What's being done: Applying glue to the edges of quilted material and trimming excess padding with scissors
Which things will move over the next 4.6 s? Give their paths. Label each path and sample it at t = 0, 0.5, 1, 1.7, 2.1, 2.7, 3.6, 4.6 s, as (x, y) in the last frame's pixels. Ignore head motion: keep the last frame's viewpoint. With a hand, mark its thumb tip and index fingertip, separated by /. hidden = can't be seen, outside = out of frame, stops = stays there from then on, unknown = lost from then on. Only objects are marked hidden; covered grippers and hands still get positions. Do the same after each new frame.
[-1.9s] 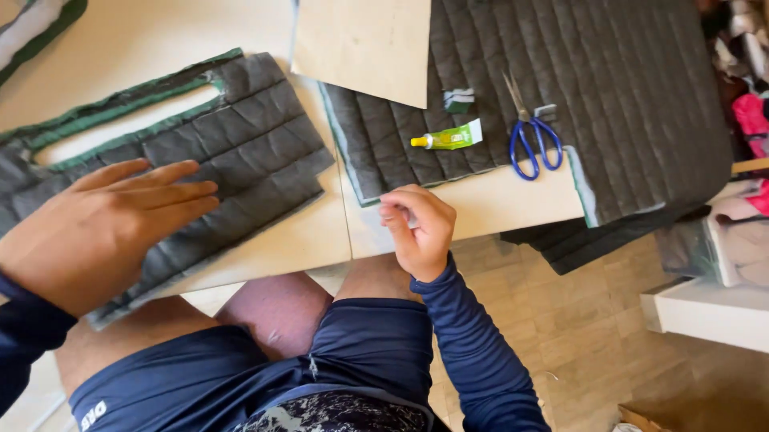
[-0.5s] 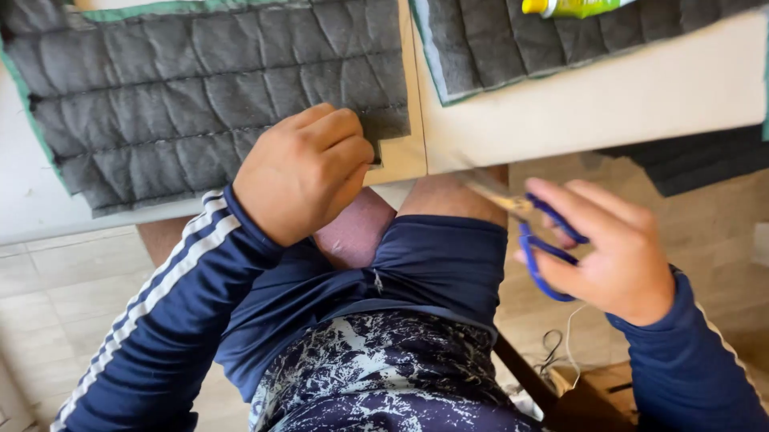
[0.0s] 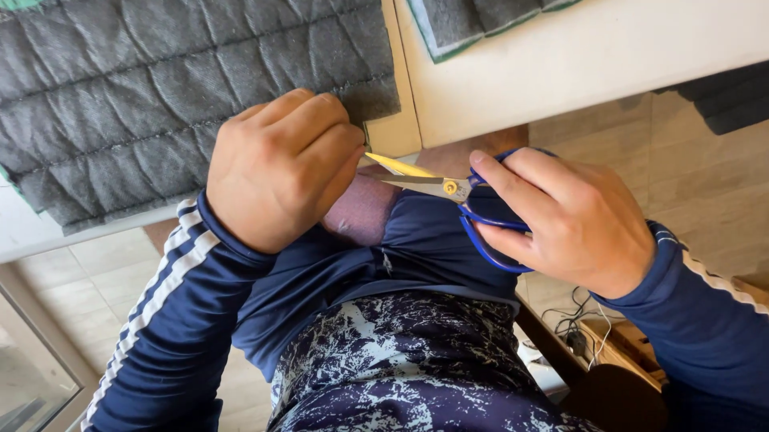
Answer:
blue-handled scissors: (461, 192) (465, 185) (476, 200) (458, 190) (455, 182) (457, 188) (446, 180) (441, 179)
gray quilted panel with handle slot: (192, 78) (208, 79) (204, 90) (196, 93) (197, 99) (194, 100) (172, 98) (171, 104)
left hand: (364, 129)/(344, 150) (345, 123)/(339, 135) (362, 132)/(351, 139) (343, 125)/(338, 133) (348, 125)/(340, 136) (345, 119)/(337, 130) (356, 170)/(345, 122) (311, 133)/(330, 104)
right hand: (478, 215)/(478, 160) (476, 210)/(479, 152) (494, 227)/(496, 168) (476, 215)/(476, 157) (478, 209)/(478, 152) (486, 214)/(479, 160) (478, 201)/(464, 152) (470, 203)/(466, 148)

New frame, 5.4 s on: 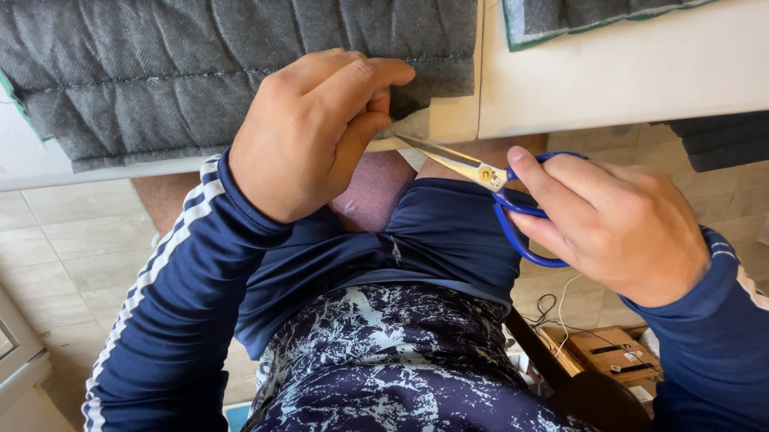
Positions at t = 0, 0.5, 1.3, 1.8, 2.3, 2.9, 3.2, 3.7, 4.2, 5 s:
blue-handled scissors: (496, 179) (488, 171) (492, 166) (485, 165) (489, 172) (484, 167) (493, 163) (484, 164) (487, 178) (476, 165)
gray quilted panel with handle slot: (238, 46) (238, 43) (233, 46) (237, 47) (228, 41) (216, 33) (214, 35) stops
left hand: (382, 99)/(409, 73) (369, 89)/(401, 82) (378, 93)/(409, 74) (380, 92)/(410, 76) (382, 96)/(413, 77) (356, 97)/(382, 62) (346, 97)/(371, 63) (353, 99)/(379, 62) (347, 98)/(375, 68) (340, 101)/(350, 77)
right hand: (516, 208)/(520, 156) (510, 202)/(508, 148) (509, 191)/(517, 138) (502, 194)/(510, 141) (504, 194)/(513, 148) (504, 195)/(502, 140) (512, 185)/(516, 139) (500, 189)/(506, 136) (507, 200)/(506, 153) (496, 186)/(491, 138)

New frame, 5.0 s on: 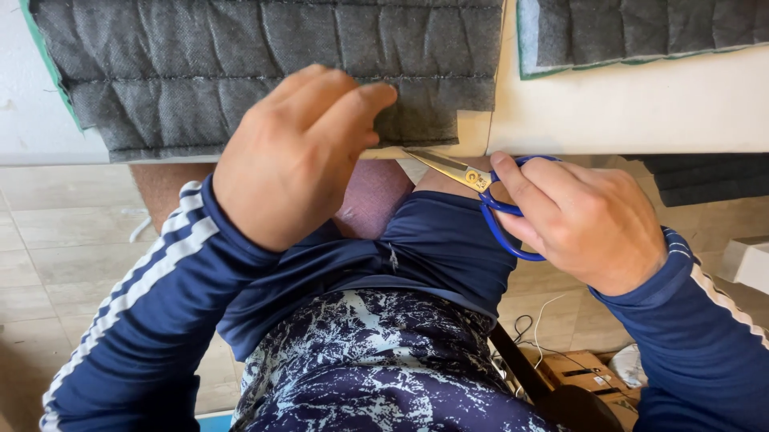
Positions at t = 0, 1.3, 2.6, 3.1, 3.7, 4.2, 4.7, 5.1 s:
gray quilted panel with handle slot: (264, 43) (265, 58) (263, 57) (262, 47) (259, 53) (263, 57) (263, 54) (236, 74)
left hand: (373, 112)/(387, 92) (364, 118)/(384, 95) (358, 115)/(379, 94) (452, 124)/(459, 100) (374, 129)/(376, 120) (415, 138)/(424, 128) (352, 113)/(386, 80) (346, 117)/(384, 77)

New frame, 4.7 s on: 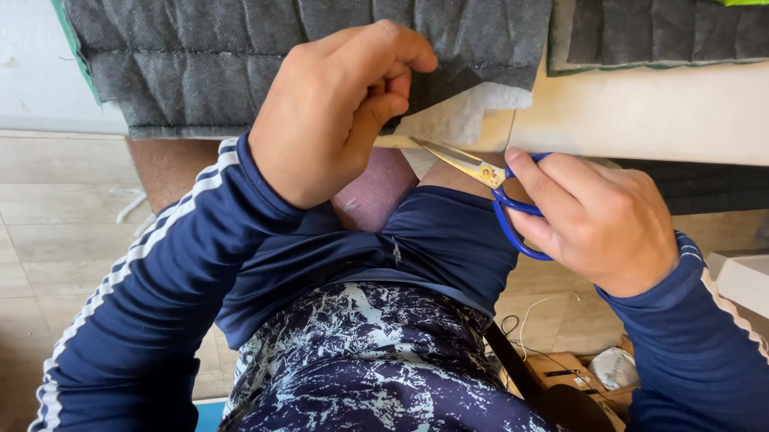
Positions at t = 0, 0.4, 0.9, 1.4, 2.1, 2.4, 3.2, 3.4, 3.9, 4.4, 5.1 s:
blue-handled scissors: (496, 176) (504, 174) (492, 169) (492, 169) (498, 170) (490, 169) (482, 168) (483, 170) (492, 170) (482, 164) (483, 176)
gray quilted panel with handle slot: (300, 29) (269, 48) (270, 49) (261, 45) (260, 43) (261, 47) (232, 39) (289, 11) stops
left hand: (385, 98)/(426, 66) (376, 103)/(423, 63) (383, 102)/(425, 63) (385, 88)/(407, 61) (385, 90)/(407, 64) (385, 90)/(408, 64) (372, 66)/(376, 41) (373, 78)/(382, 64) (351, 97)/(375, 69) (361, 98)/(376, 77) (353, 93)/(366, 69)
right hand: (510, 199)/(513, 154) (523, 193)/(525, 150) (507, 193)/(512, 146) (506, 192)/(511, 147) (516, 189)/(520, 147) (510, 187)/(514, 148) (501, 190)/(498, 147) (499, 192)/(498, 145) (509, 190)/(511, 150) (503, 184)/(498, 137) (501, 196)/(503, 155)

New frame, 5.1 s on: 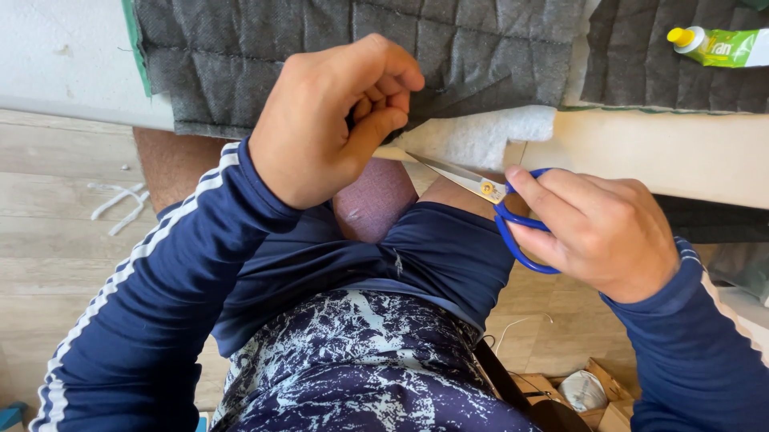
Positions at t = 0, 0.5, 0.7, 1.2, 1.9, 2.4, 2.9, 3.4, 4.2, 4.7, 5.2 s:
blue-handled scissors: (496, 193) (486, 184) (490, 187) (487, 182) (480, 182) (489, 186) (479, 183) (477, 185) (479, 183) (507, 198) (468, 189)
gray quilted panel with handle slot: (354, 26) (337, 26) (340, 26) (343, 31) (311, 31) (331, 30) (332, 32) (399, 33) (354, 30) (354, 44) (344, 48)
left hand: (396, 108)/(416, 88) (385, 106)/(401, 91) (388, 105)/(405, 94) (398, 108)/(410, 96) (386, 101)/(391, 93) (394, 107)/(395, 98) (397, 104)/(401, 97) (389, 93)/(376, 81) (364, 94)/(375, 72) (365, 111)/(386, 98) (371, 122)/(387, 102)
right hand: (512, 213)/(518, 176) (500, 206)/(505, 169) (507, 204)/(509, 170) (503, 199)/(510, 164) (493, 204)/(498, 167) (504, 201)/(512, 172) (493, 208)/(504, 176) (493, 204)/(502, 179) (490, 205)/(500, 169) (522, 218)/(527, 177) (482, 215)/(483, 170)

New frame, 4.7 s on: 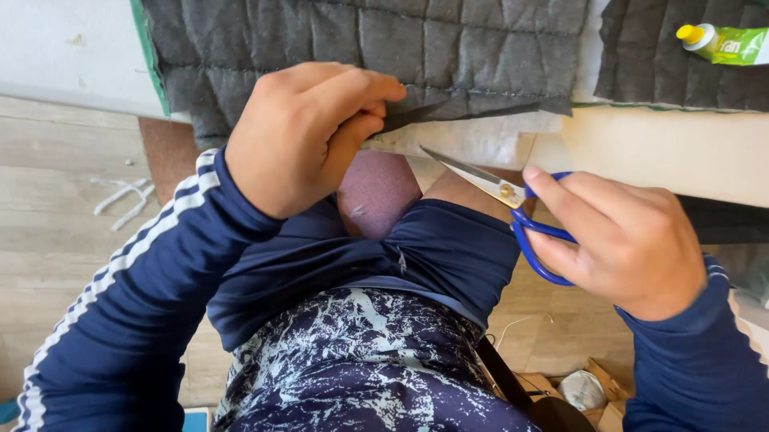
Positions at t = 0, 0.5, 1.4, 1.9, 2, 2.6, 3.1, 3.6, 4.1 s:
blue-handled scissors: (514, 196) (476, 186) (464, 186) (506, 173) (506, 178) (500, 182) (487, 171) (484, 173) (492, 182)
gray quilted panel with handle slot: (367, 38) (357, 42) (369, 32) (385, 15) (378, 23) (386, 21) (375, 32) (378, 31) (381, 34)
left hand: (375, 107)/(397, 94) (381, 117)/(398, 97) (362, 94)/(378, 72) (405, 114)/(410, 81) (404, 130)/(409, 96) (373, 101)/(403, 91) (375, 101)/(399, 94) (361, 94)/(395, 91) (371, 95)/(397, 88)
right hand: (529, 216)/(535, 175) (489, 213)/(491, 167) (480, 210)/(479, 165) (519, 197)/(523, 156) (520, 200)/(526, 160) (515, 205)/(514, 161) (501, 193)/(501, 154) (501, 196)/(500, 155) (510, 202)/(508, 161)

